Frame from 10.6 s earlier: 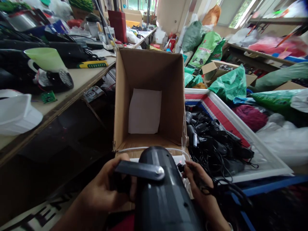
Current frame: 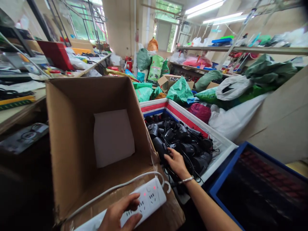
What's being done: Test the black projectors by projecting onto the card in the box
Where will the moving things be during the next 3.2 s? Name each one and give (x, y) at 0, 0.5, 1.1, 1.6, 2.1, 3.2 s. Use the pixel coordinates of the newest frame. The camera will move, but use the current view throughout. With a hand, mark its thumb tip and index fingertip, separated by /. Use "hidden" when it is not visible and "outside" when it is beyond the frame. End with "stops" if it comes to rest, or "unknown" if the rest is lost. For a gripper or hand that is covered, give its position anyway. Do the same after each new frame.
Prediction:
black projector with bracket and cord: (160, 149) (174, 148) (177, 157) (161, 141) (167, 143) (100, 182)
left hand: (134, 212)/(137, 194) (177, 172)/(180, 158) (180, 163)/(176, 156) (167, 156)/(160, 149) (172, 159)/(160, 148) outside/(78, 204)
right hand: (164, 155)/(166, 149) (181, 164)/(183, 154) (183, 167)/(186, 159) (200, 161)/(199, 155) (179, 188)/(176, 188) (163, 185)/(162, 190)

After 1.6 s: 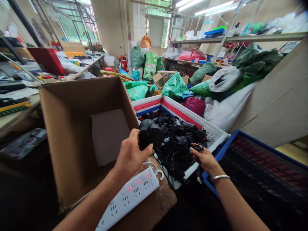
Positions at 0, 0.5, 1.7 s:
black projector with bracket and cord: (151, 134) (154, 135) (94, 172)
left hand: (151, 145)/(146, 140) (148, 143)/(141, 137) (70, 207)/(73, 187)
right hand: (189, 150)/(189, 145) (169, 174)/(167, 175) (152, 173)/(153, 177)

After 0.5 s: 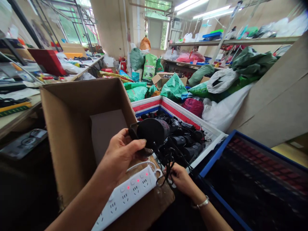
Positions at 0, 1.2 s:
black projector with bracket and cord: (152, 133) (94, 169)
left hand: (146, 141)/(140, 135) (73, 200)/(75, 183)
right hand: (167, 172)/(165, 173) (151, 170)/(152, 175)

